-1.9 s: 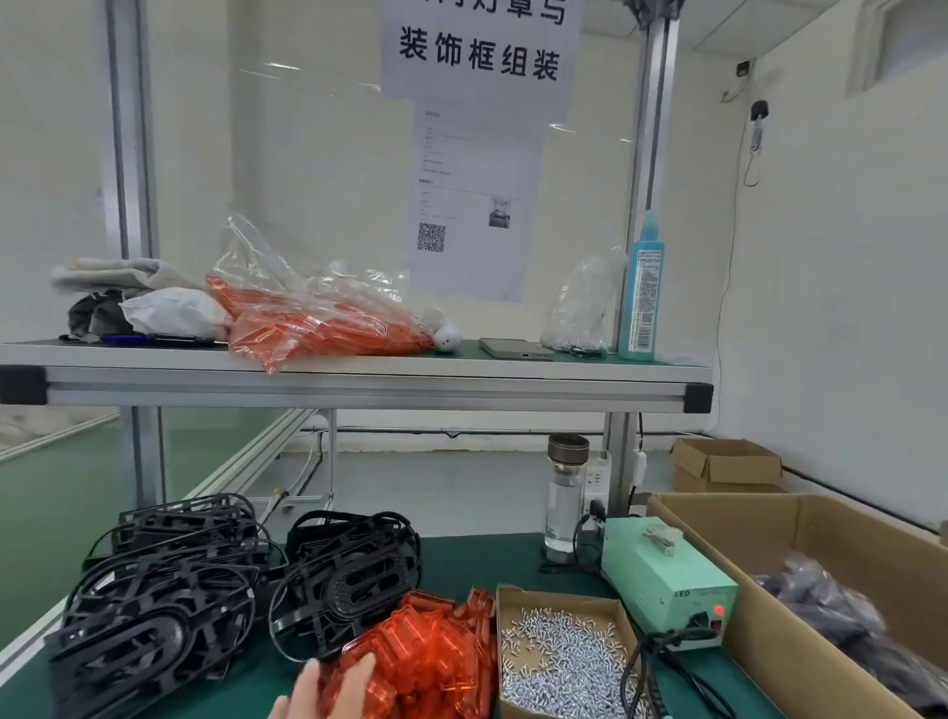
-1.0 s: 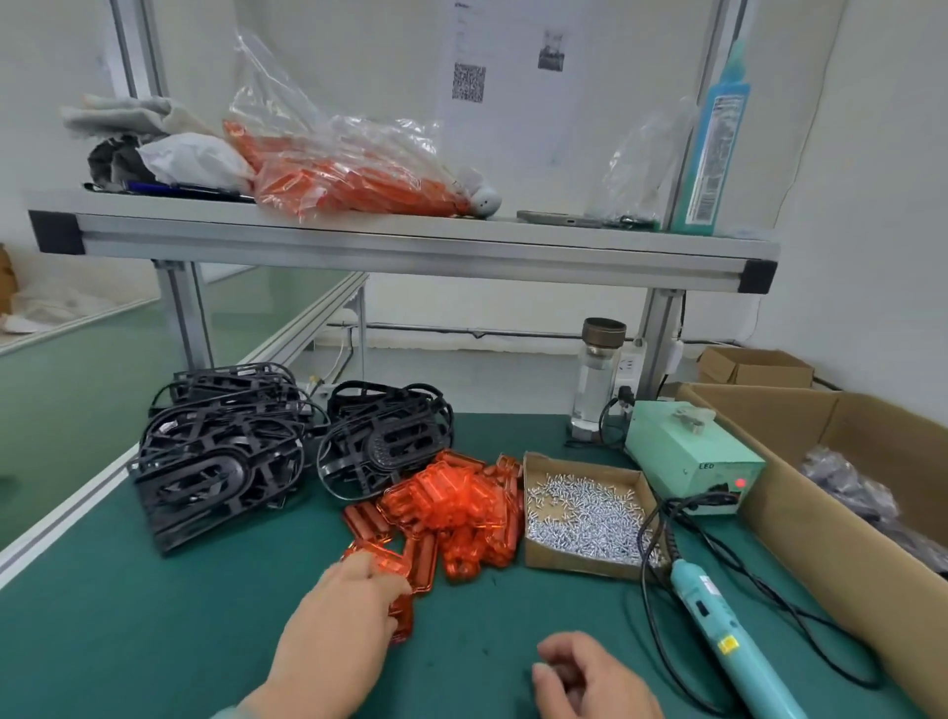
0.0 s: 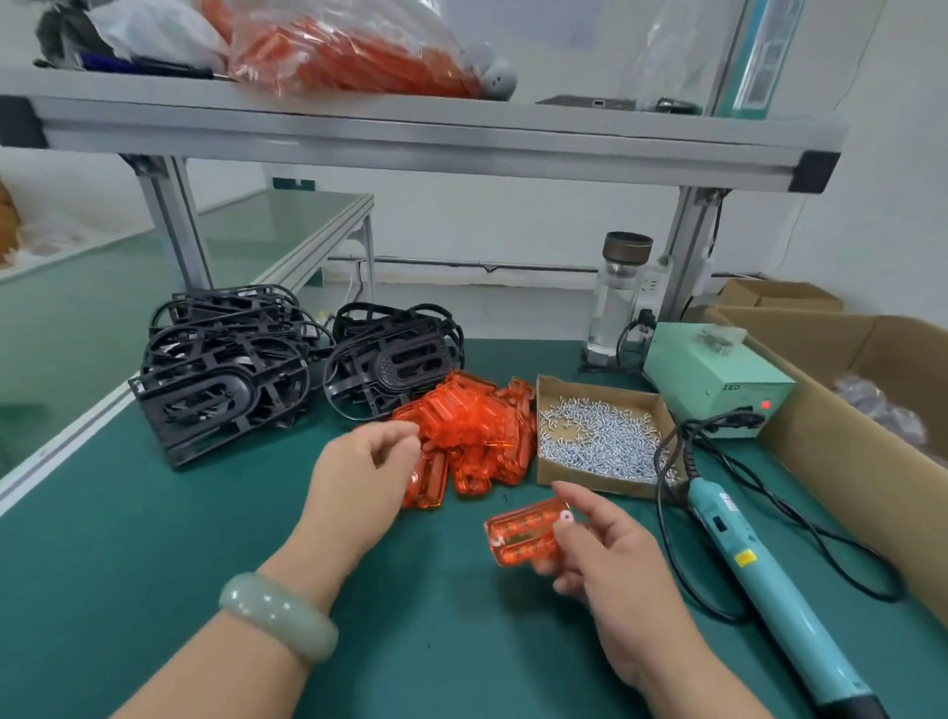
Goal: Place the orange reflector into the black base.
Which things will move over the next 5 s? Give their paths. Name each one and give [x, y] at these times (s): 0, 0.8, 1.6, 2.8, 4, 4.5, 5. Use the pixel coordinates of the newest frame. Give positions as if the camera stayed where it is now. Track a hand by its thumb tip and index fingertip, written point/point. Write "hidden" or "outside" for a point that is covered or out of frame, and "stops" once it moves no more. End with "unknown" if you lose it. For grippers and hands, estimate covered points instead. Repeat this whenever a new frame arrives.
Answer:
orange reflector: [529, 532] [524, 530] [545, 510] [579, 497] [532, 519] [538, 498] [441, 543]
black plastic base: [396, 369] [390, 363] [310, 612] [494, 573] [502, 599] stops
left hand: [410, 438]/[419, 428] [362, 365]/[336, 342] [427, 512]/[450, 504] [571, 621]/[510, 488] [491, 504]/[509, 469] [522, 512]/[532, 502] [450, 499]/[456, 501]
right hand: [551, 523]/[546, 486] [535, 524]/[529, 500] [557, 509]/[553, 485] [591, 486]/[591, 472] [570, 513]/[569, 456] [556, 513]/[569, 479] [557, 510]/[563, 479]

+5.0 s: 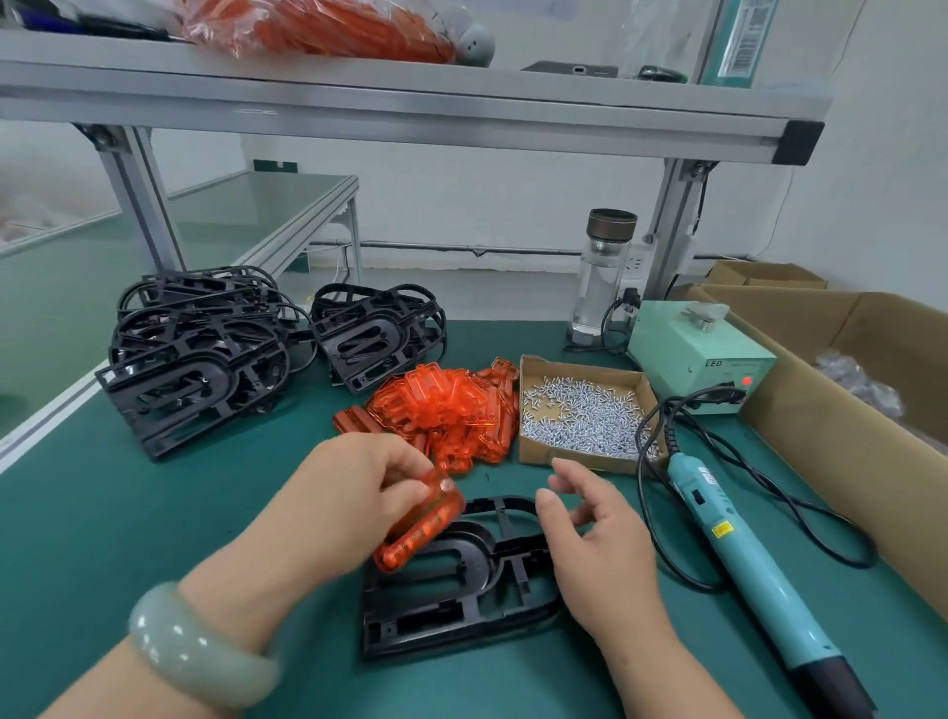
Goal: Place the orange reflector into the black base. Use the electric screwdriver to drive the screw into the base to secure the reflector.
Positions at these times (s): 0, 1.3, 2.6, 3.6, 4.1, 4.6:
orange reflector: [419, 526] [431, 568] [445, 563] [450, 591] [448, 587] [442, 575]
black plastic base: [467, 578] [465, 573] [491, 579] stops
teal electric screwdriver: [752, 563] [752, 563] [752, 563] [725, 473] [670, 421] [683, 416]
left hand: [429, 482]/[435, 483] [421, 541]/[433, 534] [443, 549]/[461, 540] [460, 567]/[478, 557] [458, 565]/[473, 555] [513, 454]/[508, 445]
right hand: [538, 491]/[544, 459] [537, 516]/[522, 487] [583, 495]/[597, 461] [710, 423]/[659, 431] [697, 381]/[616, 371] [697, 385]/[650, 376]

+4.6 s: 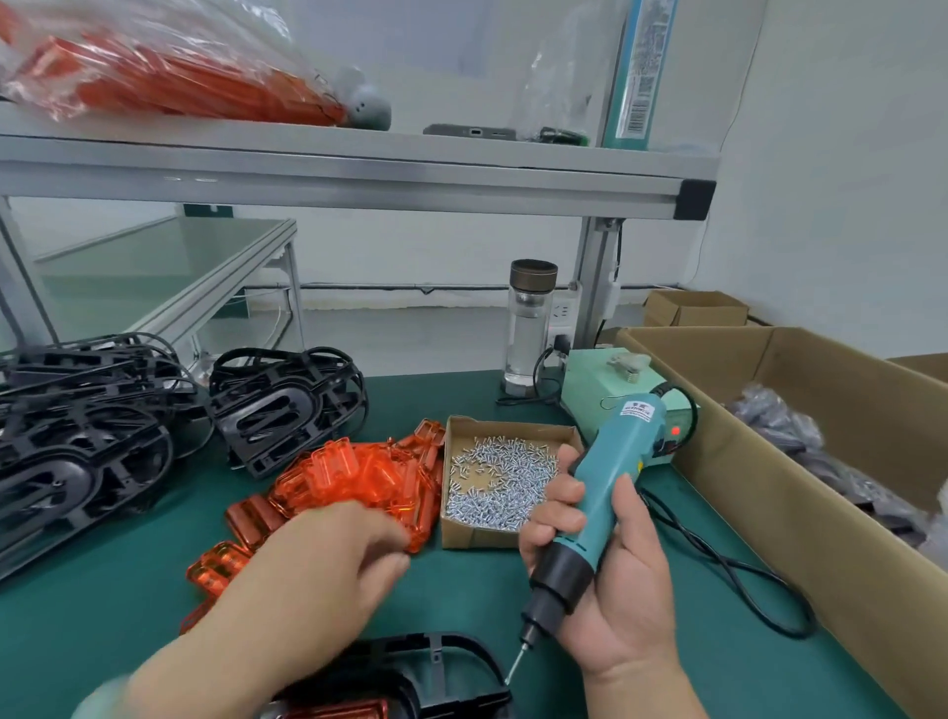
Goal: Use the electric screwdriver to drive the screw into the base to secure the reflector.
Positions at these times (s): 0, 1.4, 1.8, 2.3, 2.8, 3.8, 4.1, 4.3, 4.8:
teal electric screwdriver: [597, 507] [641, 506] [636, 511] [621, 507] [591, 509] [568, 524] [550, 533] stops
left hand: [420, 558]/[417, 543] [497, 482]/[510, 489] [519, 476]/[522, 478] [441, 447]/[463, 431] [301, 613]/[306, 614] [303, 577]/[309, 553] [326, 611]/[341, 574] [328, 606]/[344, 601] [345, 611]/[363, 610]
right hand: [612, 465]/[568, 450] [644, 478]/[606, 448] [665, 474]/[603, 438] [630, 466]/[588, 448] [578, 469]/[552, 451] [566, 493]/[533, 438] [532, 477]/[528, 477] [547, 472]/[544, 489] [541, 474]/[542, 484]

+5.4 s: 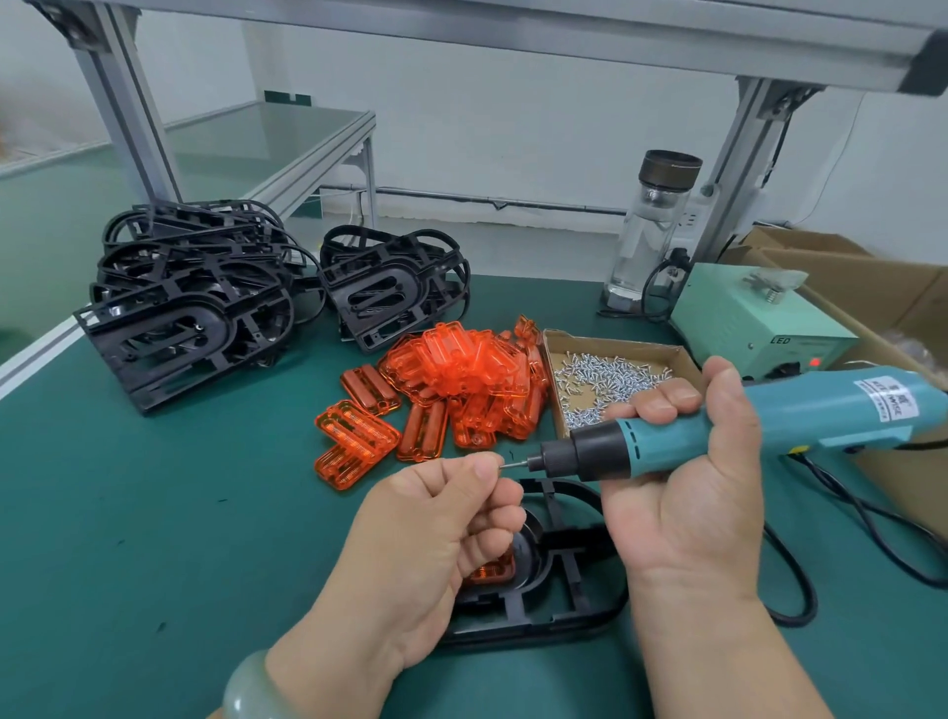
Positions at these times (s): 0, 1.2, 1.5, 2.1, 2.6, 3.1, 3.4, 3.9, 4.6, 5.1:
teal electric screwdriver: [741, 426] [760, 415] [773, 413] [757, 391] [722, 376] [706, 359] [697, 357] [690, 363] [768, 383] [796, 419]
small silver screw: [499, 467] [510, 487] [528, 497] [543, 544] [532, 553] stops
left hand: [495, 457]/[507, 469] [513, 477]/[507, 456] [474, 536]/[486, 526] [506, 538]/[526, 520] [506, 537]/[525, 520] [504, 534]/[526, 517] [499, 534]/[518, 522] [501, 532]/[520, 521] [513, 533]/[520, 518] [553, 426]/[562, 414]
right hand: [713, 370]/[714, 369] [754, 367]/[718, 348] [731, 359]/[719, 357] [682, 359]/[683, 369] [639, 369]/[643, 364] [603, 373]/[602, 355] [586, 374]/[593, 365] [586, 380]/[594, 350] [692, 354]/[667, 329] [761, 380]/[743, 362]

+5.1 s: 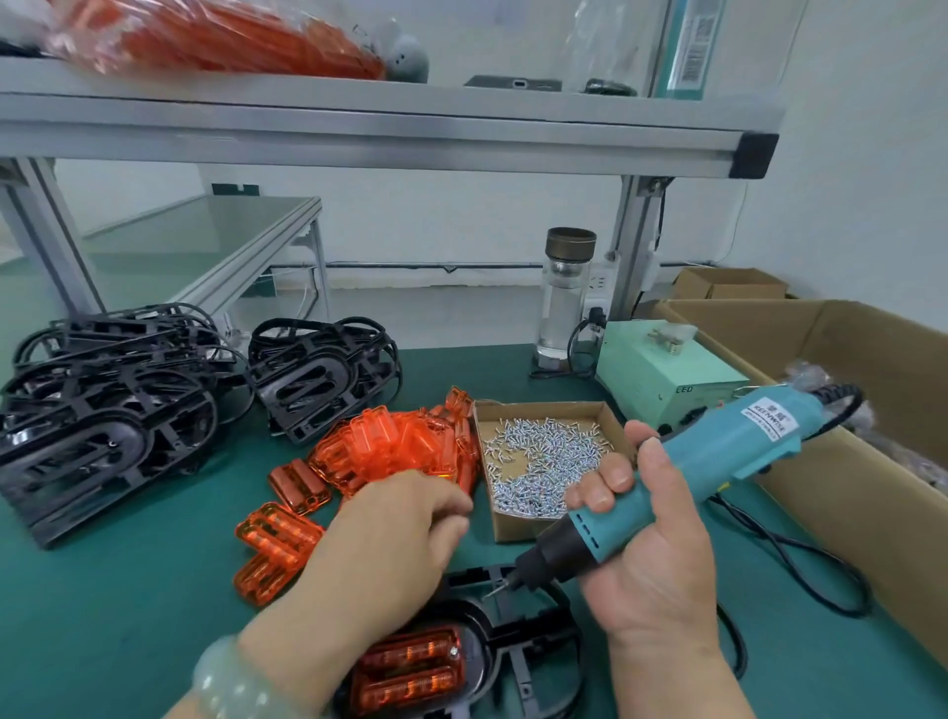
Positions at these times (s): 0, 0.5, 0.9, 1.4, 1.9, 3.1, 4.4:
teal electric screwdriver: [674, 479] [671, 479] [674, 481] [671, 483] [658, 485] [610, 510] [621, 518]
left hand: [471, 508]/[482, 492] [511, 482]/[524, 485] [521, 474]/[526, 478] [532, 470]/[536, 477] [450, 414]/[464, 418] [391, 596]/[407, 593] [375, 609]/[379, 587]
right hand: [639, 445]/[626, 428] [637, 444]/[623, 432] [638, 442]/[628, 433] [636, 445]/[627, 435] [628, 444]/[618, 436] [592, 450]/[583, 463] [605, 463]/[591, 468]

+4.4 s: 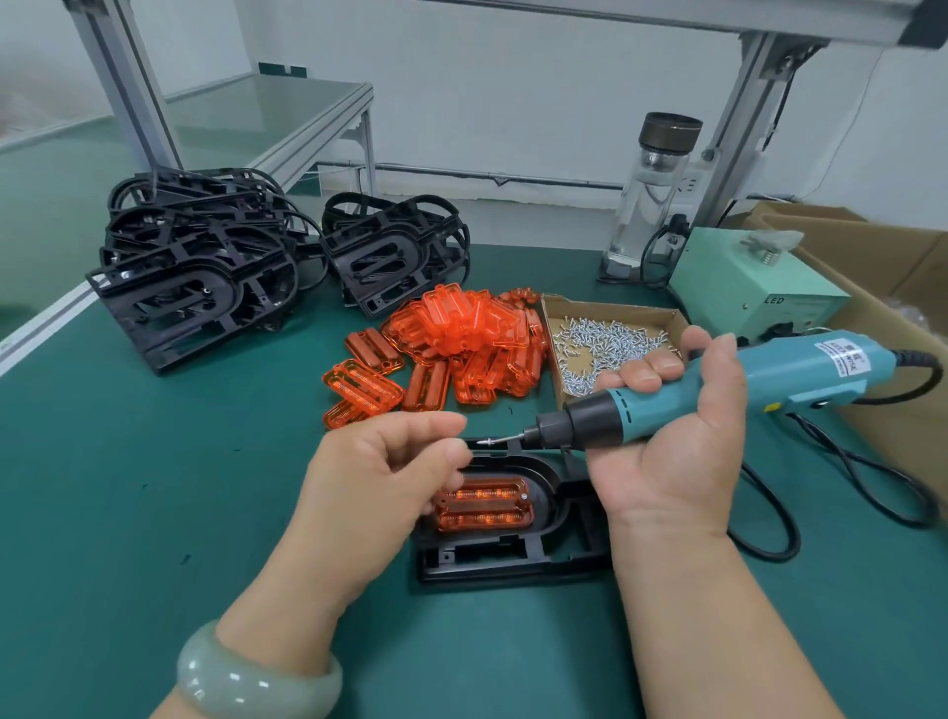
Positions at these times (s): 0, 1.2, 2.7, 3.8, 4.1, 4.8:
teal electric screwdriver: [718, 388] [674, 351] [698, 380] [678, 342] [671, 331] [623, 300]
small silver screw: [483, 443] [473, 496] [483, 448] [474, 501] [468, 510] [465, 523]
left hand: [461, 446]/[468, 426] [482, 521]/[480, 466] [479, 454]/[489, 459] [487, 534]/[488, 480] [487, 534]/[487, 483] [498, 537]/[496, 472]
right hand: [712, 332]/[692, 340] [605, 324]/[611, 336] [683, 322]/[671, 328] [601, 323]/[602, 325] [586, 326]/[586, 321] [515, 334]/[509, 309]

